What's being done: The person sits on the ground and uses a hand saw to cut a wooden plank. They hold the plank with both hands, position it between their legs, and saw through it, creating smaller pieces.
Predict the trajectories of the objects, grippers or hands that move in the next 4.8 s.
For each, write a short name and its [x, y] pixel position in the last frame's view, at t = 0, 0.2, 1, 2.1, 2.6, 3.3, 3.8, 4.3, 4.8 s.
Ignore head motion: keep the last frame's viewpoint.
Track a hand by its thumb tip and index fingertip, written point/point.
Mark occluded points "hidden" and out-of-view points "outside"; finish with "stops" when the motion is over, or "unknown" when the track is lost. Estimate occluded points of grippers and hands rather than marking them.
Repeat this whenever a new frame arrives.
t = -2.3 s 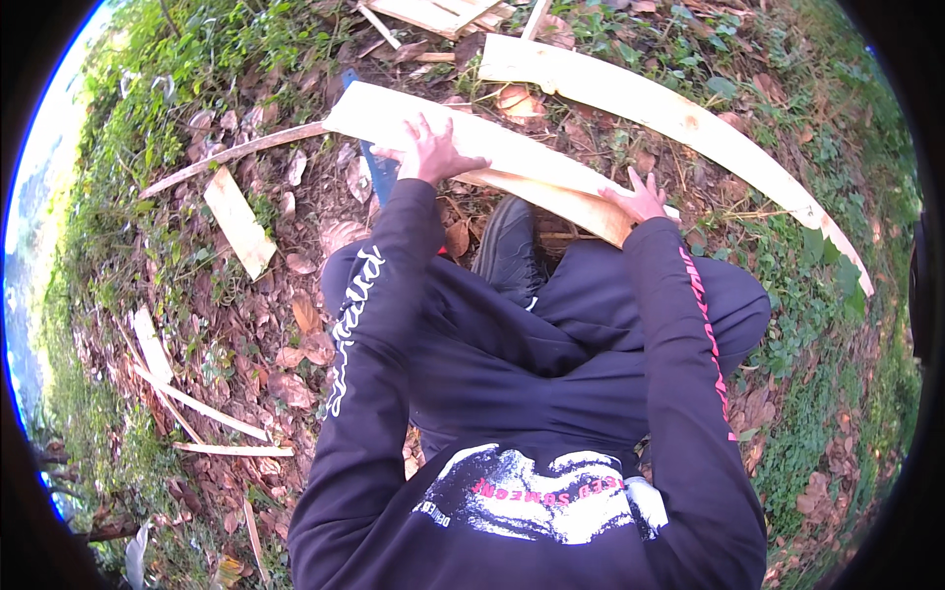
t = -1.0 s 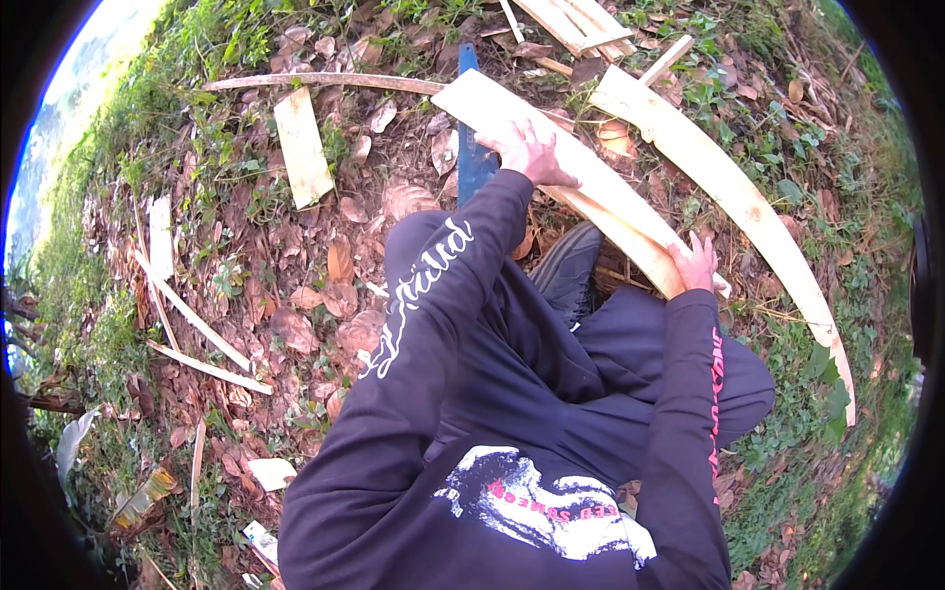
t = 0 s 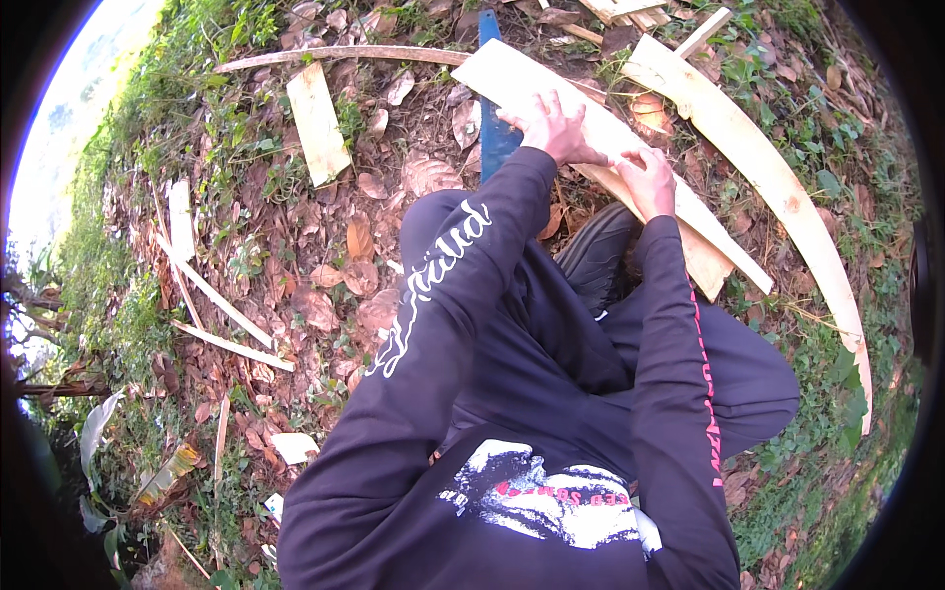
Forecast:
hand saw with red handle: [498, 136] [498, 136] [498, 136] [498, 136] [506, 147] [495, 144] [417, 142] [263, 167] [283, 155]
left hand: [608, 164]/[573, 99] [608, 163]/[571, 99] [608, 165]/[581, 103] [607, 153]/[577, 94] [538, 240]/[509, 217] [509, 210]/[503, 188] [374, 197]/[369, 151] [138, 270]/[141, 250] [235, 365]/[292, 354]
right hand: [618, 164]/[627, 157] [618, 164]/[626, 156] [613, 157]/[616, 159] [616, 149]/[617, 152] [616, 140]/[616, 141] [609, 141]/[612, 143] [613, 147]/[622, 150] stops

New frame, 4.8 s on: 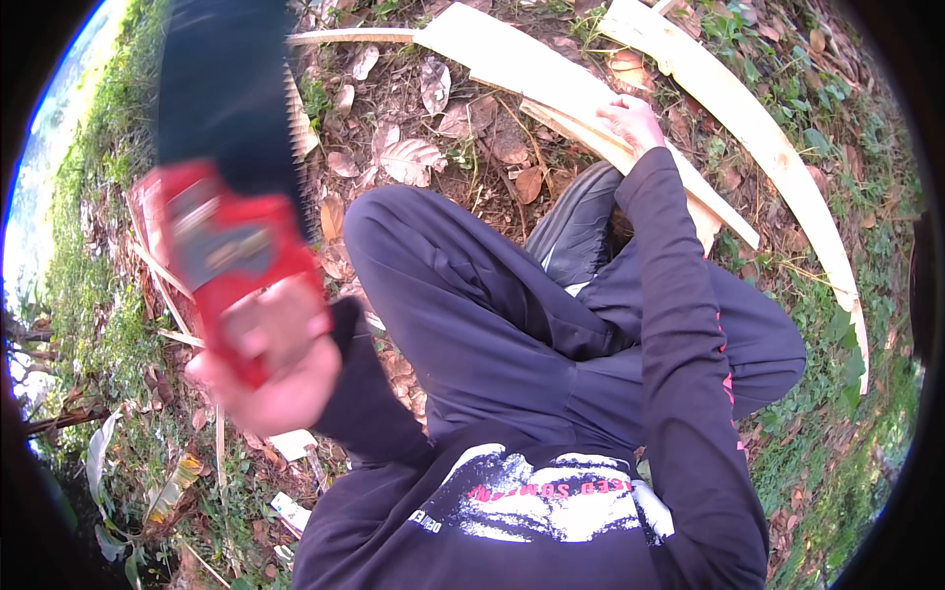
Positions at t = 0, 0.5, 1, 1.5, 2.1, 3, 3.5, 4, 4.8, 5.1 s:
hand saw with red handle: [229, 133] [551, 143] [566, 155] [572, 155] [576, 157] [577, 160] [578, 160] [579, 161] [580, 157] [571, 179]
left hand: [197, 373]/[256, 354] [517, 232]/[522, 254] [531, 234]/[534, 257] [540, 236]/[541, 254] [549, 240]/[545, 259] [554, 242]/[547, 257] [556, 242]/[547, 260] [557, 240]/[553, 260] [558, 237]/[554, 255] [547, 261]/[546, 279]
right hand: [594, 109]/[602, 111] [591, 109]/[603, 115] [592, 107]/[600, 111] [591, 105]/[598, 110] [589, 102]/[595, 108] [588, 104]/[598, 109] [591, 131]/[603, 114] stops

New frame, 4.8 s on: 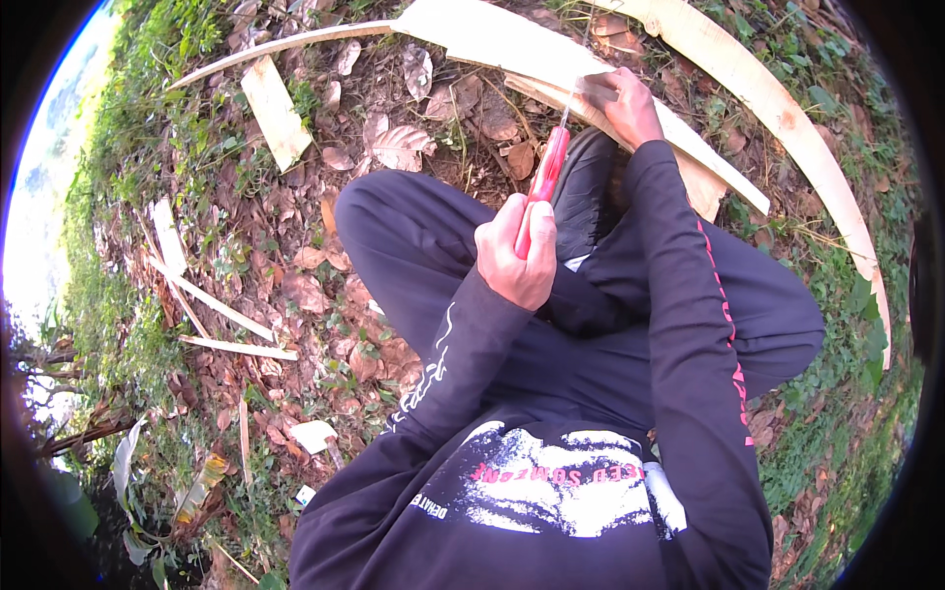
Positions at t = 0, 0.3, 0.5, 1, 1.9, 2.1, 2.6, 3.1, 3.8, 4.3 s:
hand saw with red handle: [564, 124] [557, 148] [562, 132] [563, 131] [554, 145] [569, 110] [572, 110] [567, 115] [556, 151] [562, 135]
left hand: [543, 206]/[542, 226] [533, 232]/[535, 252] [542, 211]/[539, 234] [543, 209]/[541, 231] [532, 220]/[533, 242] [552, 181]/[547, 200] [555, 189]/[547, 207] [550, 196]/[548, 208] [525, 229]/[529, 246] [535, 209]/[536, 227]

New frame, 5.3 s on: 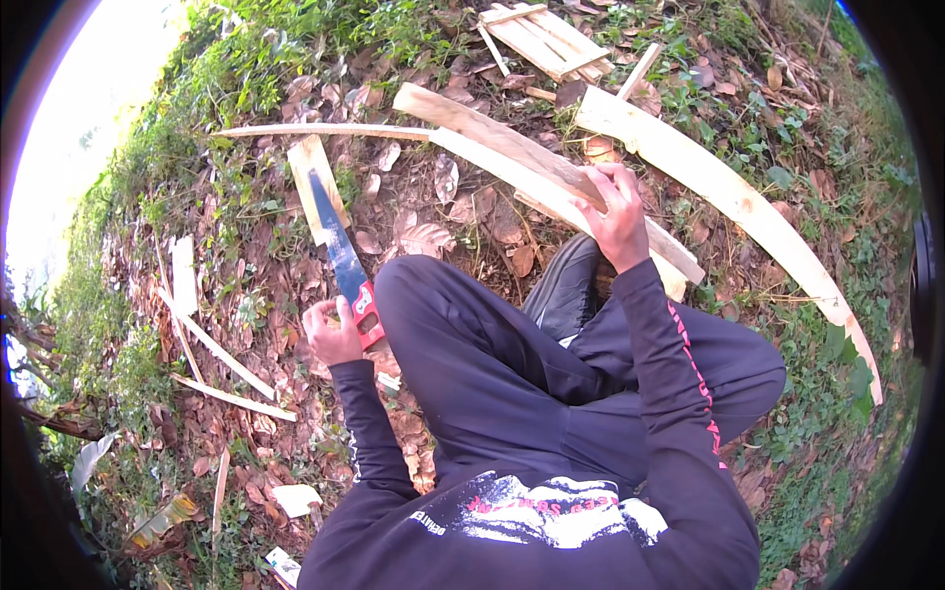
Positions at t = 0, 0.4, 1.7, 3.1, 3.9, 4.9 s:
narrow wooden strip: [558, 168] [452, 237] [446, 266] [464, 232] [565, 145] [551, 202]
wide pale wooden plank: [561, 201] [561, 201] [761, 227] [733, 224] stops
left hand: [351, 300]/[344, 301] [427, 237]/[430, 230] [377, 257]/[384, 245] [412, 229]/[414, 218] [463, 122]/[468, 122] [517, 197]/[515, 196]
right hand: [571, 204]/[578, 173] [488, 231]/[500, 201] [822, 279]/[823, 294] [723, 242]/[724, 239] [747, 266]/[748, 262] [684, 270]/[686, 265]

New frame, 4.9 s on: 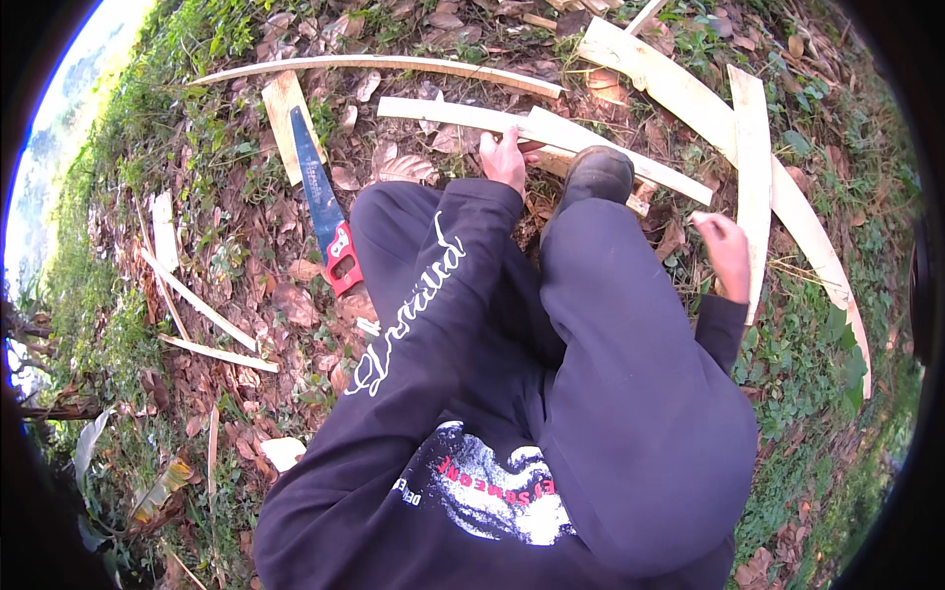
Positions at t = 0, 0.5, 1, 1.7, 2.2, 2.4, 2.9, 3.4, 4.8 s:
hand saw with red handle: [322, 204] [322, 204] [322, 204] [322, 204] [323, 202] [321, 203] [319, 187] [314, 202] [476, 146]
narrow wooden strip: [549, 134] [542, 139] [544, 147] [572, 153] [570, 150] [568, 149] [561, 126] [567, 136] [568, 133]
left hand: [511, 127]/[510, 126] [508, 130]/[508, 129] [521, 142]/[519, 142] [399, 144]/[394, 141] [367, 277]/[355, 275] [363, 282]/[352, 281] [383, 246]/[370, 246] [377, 298]/[363, 300] [440, 207]/[443, 193]
right hand: [696, 224]/[697, 218] [776, 288]/[693, 264] [643, 226]/[652, 185] [656, 207]/[669, 186] [653, 207]/[673, 195] [652, 207]/[673, 197] [645, 206]/[662, 163] [806, 153]/[811, 121] [576, 126]/[574, 125]

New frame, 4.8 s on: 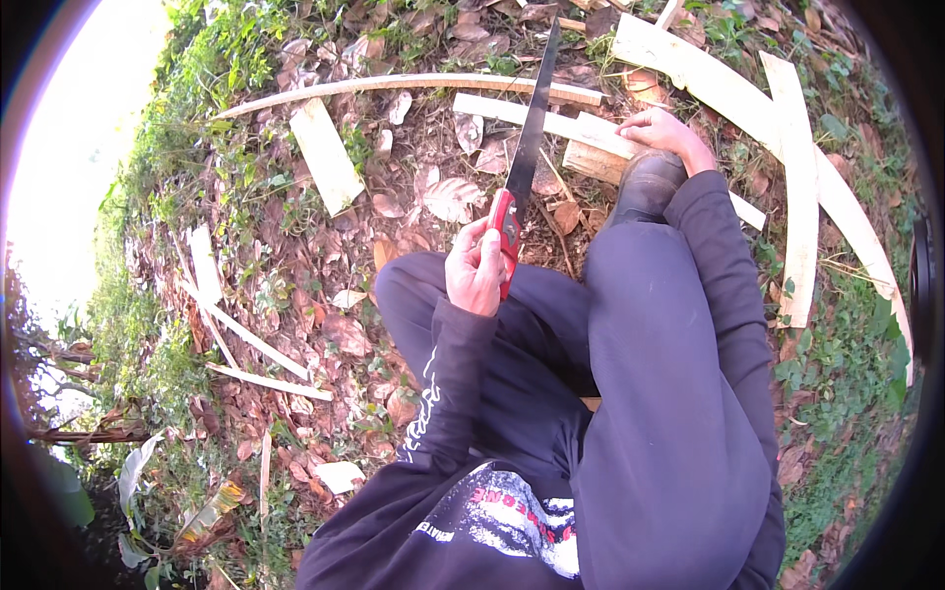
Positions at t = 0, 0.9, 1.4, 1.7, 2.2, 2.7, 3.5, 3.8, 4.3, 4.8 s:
hand saw with red handle: [523, 165] [535, 176] [529, 189] [536, 197] [520, 181] [531, 202] [516, 194] [507, 185] [521, 188] [533, 194]
narrow wooden strip: [613, 142] [615, 143] [606, 151] [609, 152] [610, 152] [606, 174] [606, 189] [602, 185] [603, 164] [598, 164]
left hand: [493, 235]/[494, 219] [532, 257]/[505, 210] [506, 266]/[497, 229] [523, 282]/[508, 235] [504, 278]/[492, 234] [509, 297]/[496, 252] [495, 289]/[482, 245] [488, 280]/[475, 239] [502, 278]/[490, 237] [510, 275]/[499, 236]
right hand: [621, 133]/[618, 132] [689, 204]/[696, 177] [701, 188]/[704, 177] [690, 170]/[695, 174] [648, 128]/[640, 124] [639, 149]/[636, 149] [663, 159]/[660, 154] [690, 225]/[693, 196] [690, 210]/[692, 182] [694, 164]/[683, 144]

